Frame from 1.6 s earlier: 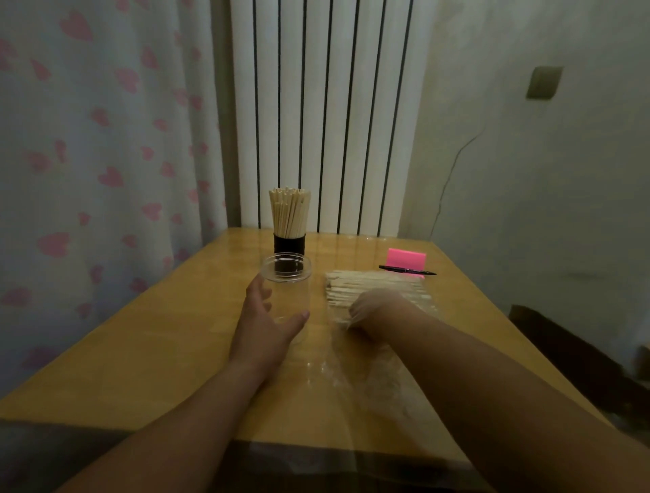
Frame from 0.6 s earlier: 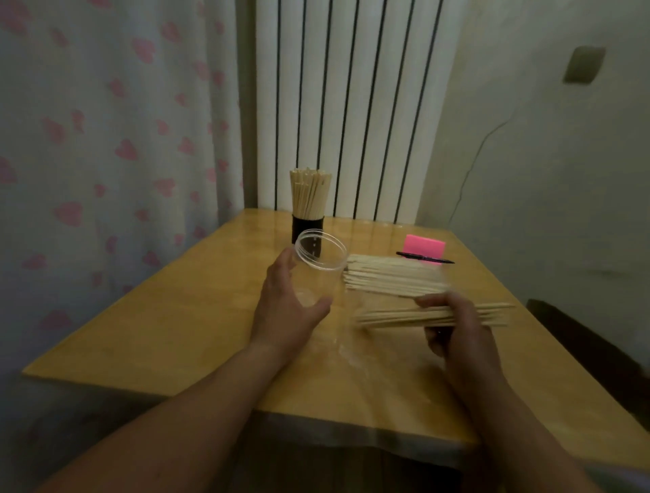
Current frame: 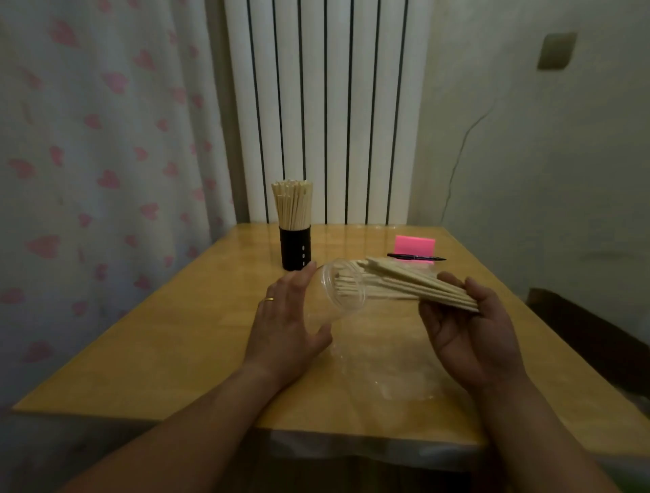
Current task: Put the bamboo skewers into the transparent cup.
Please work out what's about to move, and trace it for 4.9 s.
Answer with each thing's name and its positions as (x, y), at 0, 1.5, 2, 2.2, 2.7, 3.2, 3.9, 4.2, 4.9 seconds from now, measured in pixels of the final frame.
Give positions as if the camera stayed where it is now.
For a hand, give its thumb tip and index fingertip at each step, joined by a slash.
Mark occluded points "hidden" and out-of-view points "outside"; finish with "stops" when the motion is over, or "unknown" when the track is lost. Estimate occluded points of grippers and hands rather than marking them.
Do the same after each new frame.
transparent plastic cup: (325, 295) (298, 280) (292, 280) (292, 279) (290, 279) (291, 280) (280, 299) (281, 310) (282, 315)
bunch of bamboo skewers: (418, 283) (322, 264) (314, 259) (314, 259) (313, 258) (317, 261) (318, 294) (313, 308) hidden
bunch of bamboo skewers: hidden hidden hidden hidden hidden (386, 315) (467, 295) (426, 242) (348, 275)
left hand: (330, 328)/(310, 262) (316, 308)/(273, 261) (313, 304)/(268, 261) (313, 304)/(268, 261) (311, 303)/(267, 260) (313, 306)/(268, 261) (294, 334)/(267, 266) (295, 343)/(261, 276) (297, 347)/(265, 277)
right hand: (464, 281)/(440, 280) (382, 335)/(371, 310) (380, 307)/(375, 301) (383, 303)/(376, 298) (381, 314)/(389, 305) (385, 316)/(384, 314) (466, 269)/(449, 285) (419, 222)/(406, 233) (329, 242)/(351, 231)

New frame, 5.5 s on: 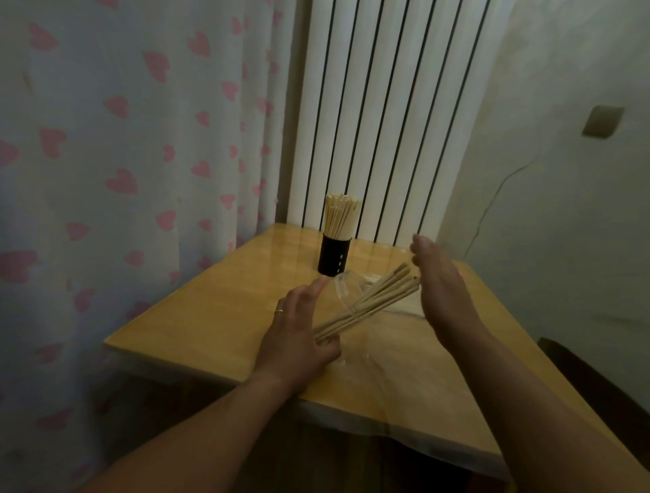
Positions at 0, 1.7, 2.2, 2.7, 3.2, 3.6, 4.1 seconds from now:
transparent plastic cup: (334, 307) (316, 290) stops
bunch of bamboo skewers: hidden hidden (398, 341) (409, 359) (414, 317) (458, 284) (416, 231)
left hand: (340, 339)/(324, 275) (323, 318)/(297, 264) (322, 320)/(296, 265) (324, 321)/(299, 265) stops
right hand: (425, 239)/(409, 241) (410, 329)/(405, 317) (413, 348)/(409, 339) (420, 363)/(407, 351) (403, 317)/(406, 322) (456, 252)/(448, 281) (425, 206)/(408, 226)

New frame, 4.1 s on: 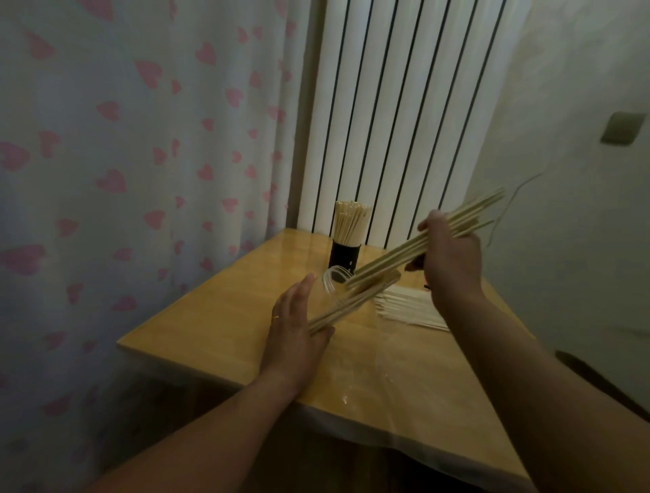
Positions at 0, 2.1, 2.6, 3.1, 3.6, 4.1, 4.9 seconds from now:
transparent plastic cup: (326, 299) (328, 287) (330, 287) (329, 287) (331, 287) (332, 288) (351, 306)
bunch of bamboo skewers: hidden hidden hidden hidden (409, 344) (423, 347) (469, 254)
left hand: (332, 327)/(310, 271) (332, 312)/(312, 262) (333, 313)/(315, 262) (332, 311)/(313, 262) (333, 313)/(314, 262) (333, 314)/(316, 262) (348, 327)/(343, 274)

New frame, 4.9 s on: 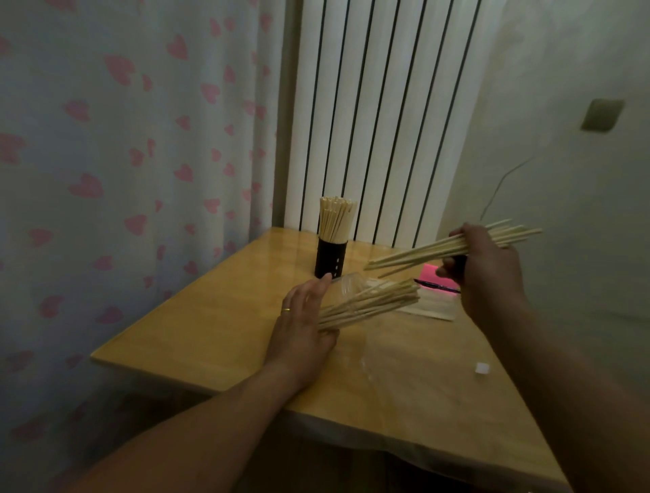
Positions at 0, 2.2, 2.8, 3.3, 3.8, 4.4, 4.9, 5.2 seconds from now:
transparent plastic cup: (337, 305) (321, 295) (320, 294) (322, 295) stops
bunch of bamboo skewers: hidden hidden hidden hidden (400, 328) (407, 341) (440, 318) (444, 312)
left hand: (335, 327)/(327, 273) (329, 320)/(307, 269) (329, 320)/(308, 267) stops
right hand: (463, 231)/(451, 240) (401, 332)/(400, 308) unknown

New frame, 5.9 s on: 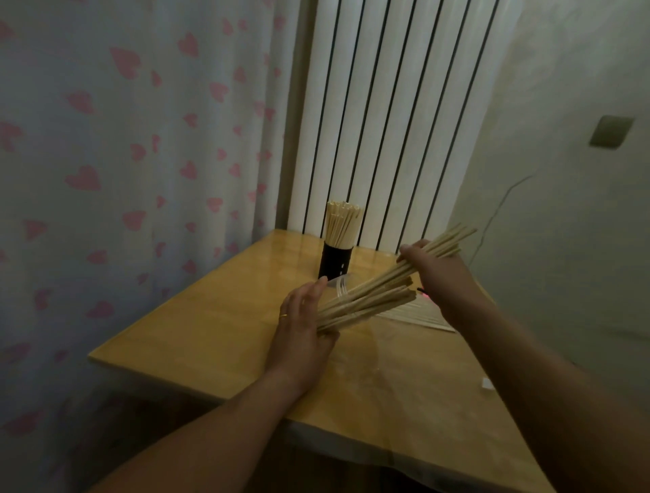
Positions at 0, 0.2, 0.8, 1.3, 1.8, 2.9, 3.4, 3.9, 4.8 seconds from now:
transparent plastic cup: (331, 307) (331, 308) (330, 306) (329, 305) (330, 306) (329, 305) (323, 300) (322, 299) (318, 297)
bunch of bamboo skewers: (402, 269) (390, 280) (366, 287) hidden hidden hidden hidden hidden hidden
left hand: (334, 332)/(323, 276) (334, 332)/(324, 277) (333, 331)/(322, 275) (334, 330)/(321, 275) (335, 331)/(323, 275) (334, 331)/(320, 274) (329, 326)/(307, 271) stops
right hand: (404, 247)/(399, 263) (389, 262)/(382, 275) (423, 237)/(406, 240) (470, 218)/(468, 214) (384, 253)/(384, 250) (415, 244)/(409, 262) (411, 359)/(403, 332) (399, 328)/(403, 318) (390, 321)/(398, 308)

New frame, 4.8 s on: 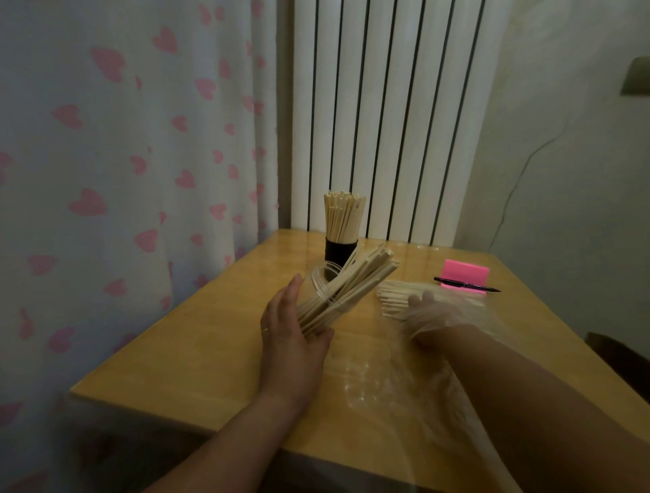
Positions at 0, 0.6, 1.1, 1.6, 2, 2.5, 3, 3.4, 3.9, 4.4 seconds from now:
transparent plastic cup: (317, 303) (320, 303) (320, 305) (327, 307) (333, 313) (333, 313) (330, 310) (325, 306) (323, 304) (337, 288)
bunch of bamboo skewers: hidden hidden (428, 346) (499, 350) (540, 333) (416, 274) (367, 289) hidden hidden hidden
left hand: (330, 331)/(297, 273) (332, 331)/(300, 274) (332, 333)/(301, 275) (333, 336)/(308, 277) (336, 341)/(322, 280) (334, 339)/(321, 279) (334, 337)/(315, 278) (332, 337)/(307, 275) (332, 335)/(302, 276) (347, 317)/(317, 263)
right hand: (406, 318)/(414, 302) (415, 327)/(424, 320) (429, 347)/(428, 336) (506, 331)/(488, 335) (565, 314)/(521, 315) (424, 258)/(412, 269) (432, 223)/(422, 228) (438, 239)/(414, 248) (429, 362)/(424, 346) (429, 362)/(427, 352)

